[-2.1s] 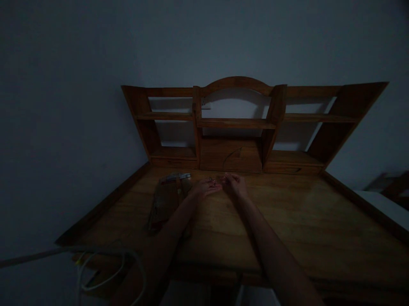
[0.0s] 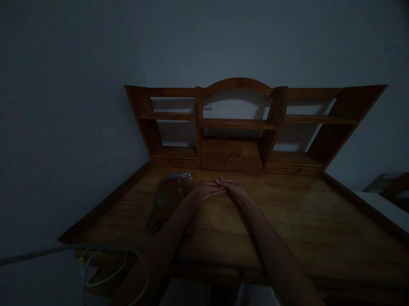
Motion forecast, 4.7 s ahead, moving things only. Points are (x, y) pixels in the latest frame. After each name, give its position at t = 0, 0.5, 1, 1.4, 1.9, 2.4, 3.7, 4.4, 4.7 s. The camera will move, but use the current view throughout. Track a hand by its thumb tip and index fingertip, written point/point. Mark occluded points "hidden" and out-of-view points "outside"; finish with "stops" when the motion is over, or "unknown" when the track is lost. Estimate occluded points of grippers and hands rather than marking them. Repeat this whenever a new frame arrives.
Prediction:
right hand: (219, 182)/(216, 182) (220, 180)/(217, 179) (221, 177)/(218, 177) (224, 174)/(220, 176) (225, 174)/(223, 175) (223, 174)/(221, 175) (224, 174)/(221, 174) (222, 176)/(219, 176) (221, 177)/(220, 176)

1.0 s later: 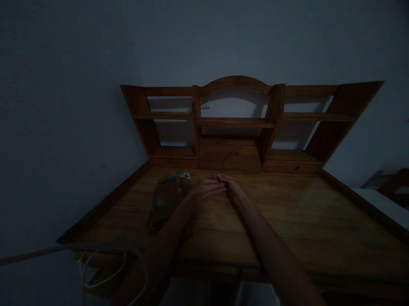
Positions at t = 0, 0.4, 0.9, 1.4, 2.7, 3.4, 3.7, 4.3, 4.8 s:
left hand: (222, 185)/(225, 185) (223, 183)/(226, 184) (225, 185)/(227, 184) (224, 184)/(226, 185) (223, 182)/(227, 184) (222, 182)/(224, 182) (222, 183)/(224, 184) (223, 183)/(224, 186) (224, 188)/(223, 193)

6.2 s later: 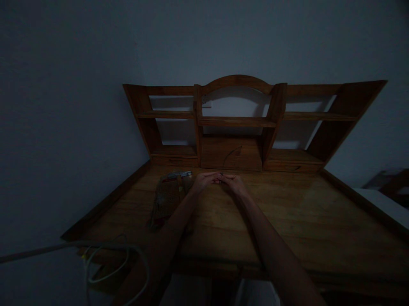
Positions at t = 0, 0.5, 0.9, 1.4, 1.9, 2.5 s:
small shiny metal piece: (221, 176) (218, 183) (216, 183) (212, 174) stops
left hand: (220, 175)/(221, 174) (220, 177)/(220, 176) (220, 178)/(220, 177) (210, 168)/(211, 168) (214, 169)/(212, 168) (214, 170)/(210, 164)

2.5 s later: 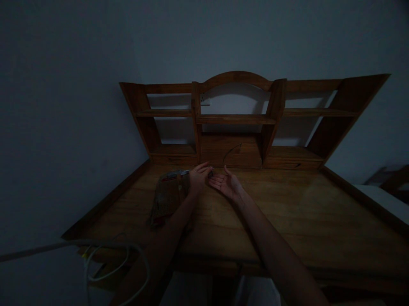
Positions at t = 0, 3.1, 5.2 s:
left hand: (213, 168)/(209, 163) (212, 167)/(210, 167) (217, 171)/(219, 170)
right hand: (225, 167)/(213, 173) (215, 175)/(214, 177) unknown

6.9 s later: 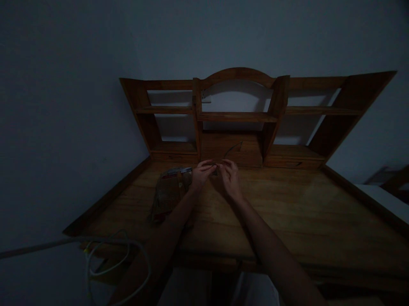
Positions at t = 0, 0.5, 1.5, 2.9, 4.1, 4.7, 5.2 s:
small shiny metal piece: (217, 168) (217, 169) (218, 173) (216, 171) (221, 175) stops
left hand: (216, 167)/(215, 166) (218, 170)/(217, 169) (221, 179)/(219, 177) (220, 173)/(220, 174) (222, 178)/(222, 174) (223, 178)/(223, 173) (223, 178)/(224, 177)
right hand: (222, 167)/(217, 164) (219, 170)/(219, 169) (219, 175)/(220, 174) (215, 177)/(215, 178) (223, 170)/(221, 169) (224, 170)/(225, 169) (221, 171)/(223, 173)

